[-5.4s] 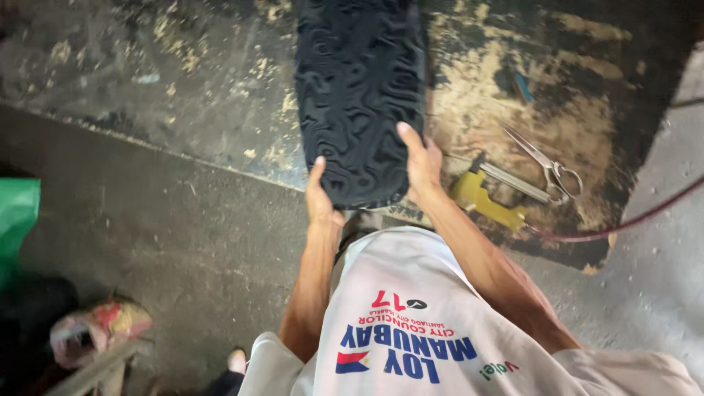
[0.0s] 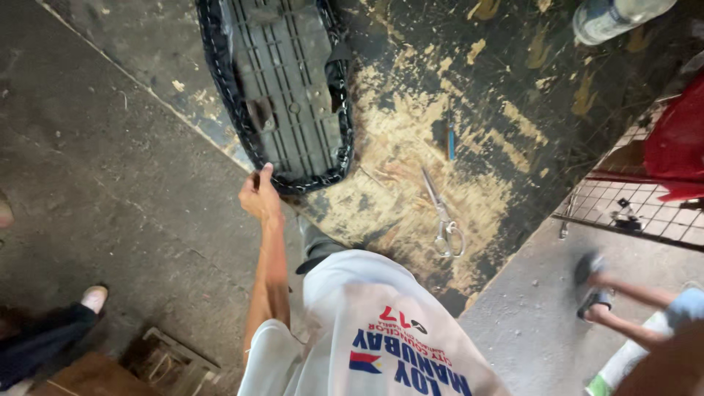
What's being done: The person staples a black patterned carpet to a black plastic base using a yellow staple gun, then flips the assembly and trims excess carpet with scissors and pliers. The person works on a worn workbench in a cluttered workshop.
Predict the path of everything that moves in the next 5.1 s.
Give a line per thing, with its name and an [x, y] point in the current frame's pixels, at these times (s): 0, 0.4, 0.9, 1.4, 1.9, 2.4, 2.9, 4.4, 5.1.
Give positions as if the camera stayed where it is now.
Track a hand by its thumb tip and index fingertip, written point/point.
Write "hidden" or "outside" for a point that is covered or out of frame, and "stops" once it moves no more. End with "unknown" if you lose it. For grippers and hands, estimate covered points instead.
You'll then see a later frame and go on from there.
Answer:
black carpet-covered seat base: [280, 72] [273, 68] [264, 51] outside [261, 46] [296, 34] [309, 41] [290, 29] [296, 63]
large metal scissors: [442, 215] [437, 217] [432, 217] [416, 220] [452, 152] [419, 217] [419, 217] [419, 217] [417, 228]
small blue and black tool: [448, 141] [448, 141] [448, 141] [448, 141] [448, 141] [424, 185] outside hidden hidden
left hand: [267, 162]/[265, 166] [219, 64]/[211, 61] [210, 14]/outside outside [305, 58]/[334, 74] [382, 89]/[403, 65] [377, 164]/[392, 136] [364, 156]/[376, 135] [348, 122]/[352, 111]

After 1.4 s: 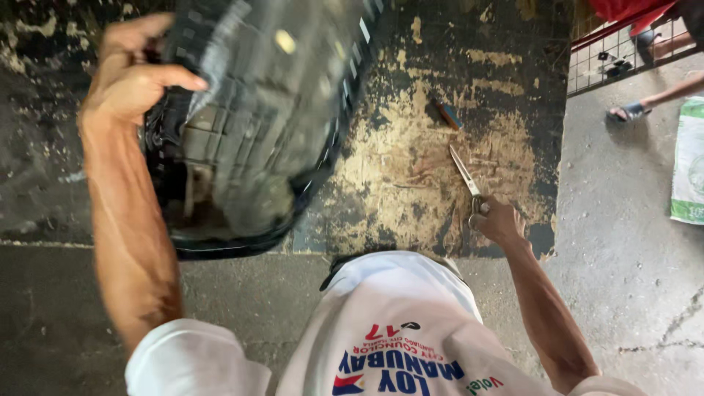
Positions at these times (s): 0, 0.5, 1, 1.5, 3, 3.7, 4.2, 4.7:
black carpet-covered seat base: [264, 105] [280, 145] [302, 117] [301, 114] [284, 115] [313, 138] [337, 150] [330, 142]
large metal scissors: [473, 189] [468, 117] [475, 185] [475, 185] [475, 185] [478, 195] [490, 192] [492, 169]
small blue and black tool: [447, 114] [447, 114] [452, 157] outside hidden hidden hidden hidden
left hand: [200, 88]/[200, 32] [315, 129]/[340, 124] [386, 110]/[391, 80] [412, 168]/[409, 139] [404, 170]/[402, 147] [374, 153]/[372, 143] [390, 150]/[381, 133] [396, 132]/[390, 123]
right hand: [471, 211]/[479, 194] [444, 121]/[460, 102] [458, 156]/[463, 147] outside unknown

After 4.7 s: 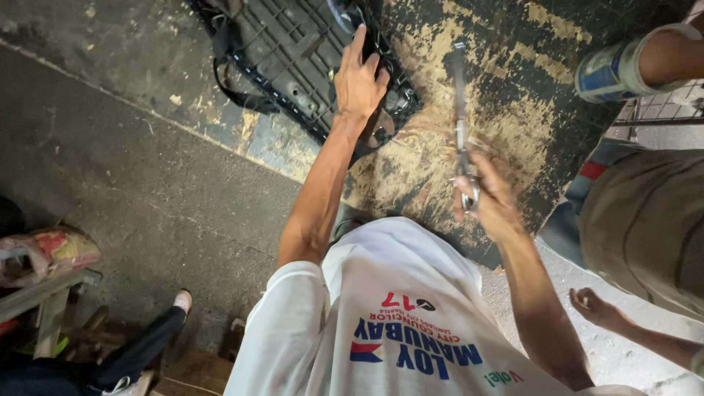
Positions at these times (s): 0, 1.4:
black carpet-covered seat base: [303, 46] [300, 31]
large metal scissors: [462, 143] [431, 154]
right hand: [458, 180]/[454, 158] [428, 160]/[424, 151]

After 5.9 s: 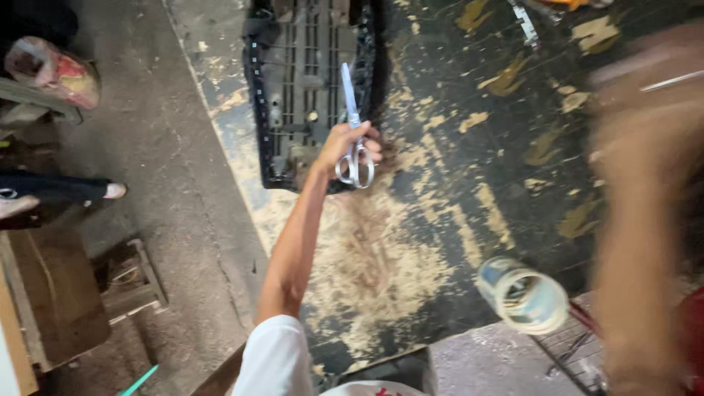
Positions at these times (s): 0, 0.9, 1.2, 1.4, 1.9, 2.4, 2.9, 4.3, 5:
black carpet-covered seat base: [311, 72] [311, 72] [306, 78] [308, 74] [304, 85] stops
large metal scissors: [353, 123] [355, 219] [334, 211] [333, 200] [332, 206] [333, 206] [321, 202] [332, 193] [333, 194]
left hand: [367, 122]/[377, 133] [347, 211]/[342, 216] [335, 148]/[341, 125] [342, 143]/[345, 134] [337, 141]/[340, 136] [339, 140]/[340, 135] [338, 139]/[340, 134] [332, 127]/[328, 123] [331, 124]/[328, 121]

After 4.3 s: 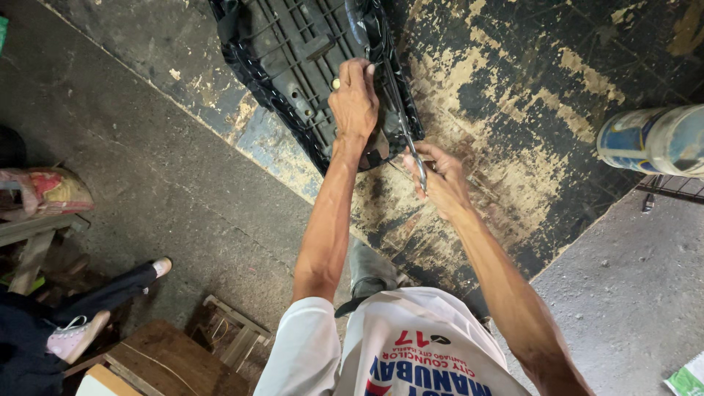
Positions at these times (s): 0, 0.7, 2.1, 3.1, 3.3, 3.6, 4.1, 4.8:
large metal scissors: [408, 137] [410, 138] [412, 132] [409, 138] [410, 137] [408, 132] [393, 126] [401, 125]
left hand: [370, 68]/[364, 65] [366, 65]/[361, 63] [355, 59]/[361, 46] [375, 56]/[373, 51] [376, 57]/[372, 51] [375, 57]/[372, 50] [374, 56]/[371, 51] [367, 49]/[365, 47]
right hand: [406, 161]/[406, 153] [417, 162]/[413, 160] [418, 159]/[413, 157] [419, 168]/[415, 160] [423, 166]/[414, 160] [418, 158]/[413, 157] [390, 152]/[391, 149] [401, 151]/[401, 146]

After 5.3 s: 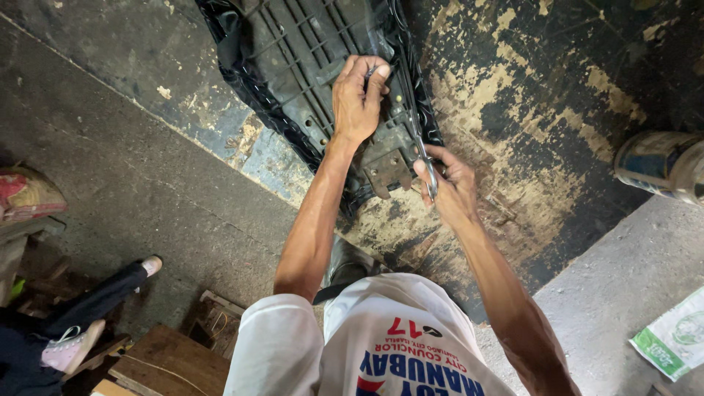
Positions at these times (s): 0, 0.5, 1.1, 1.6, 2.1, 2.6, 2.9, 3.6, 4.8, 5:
large metal scissors: [419, 141] [421, 136] [423, 129] [424, 127] [428, 125] [427, 126] [429, 122] [416, 109] [421, 95] [417, 97]
left hand: [385, 67]/[384, 68] [365, 63]/[371, 64] [359, 45]/[366, 48] [355, 8]/[357, 21] [360, 13]/[363, 28] [360, 15]/[363, 30] [359, 13]/[363, 27] [354, 16]/[361, 32] [385, 22]/[379, 17] [382, 16]/[375, 16]
right hand: [416, 165]/[417, 153] [421, 160]/[419, 148] [427, 157]/[422, 146] [434, 155]/[424, 146] [444, 153]/[426, 144] [442, 154]/[425, 146] [445, 148]/[427, 142] [419, 140]/[412, 141] [413, 116]/[418, 113] [403, 121]/[416, 117]

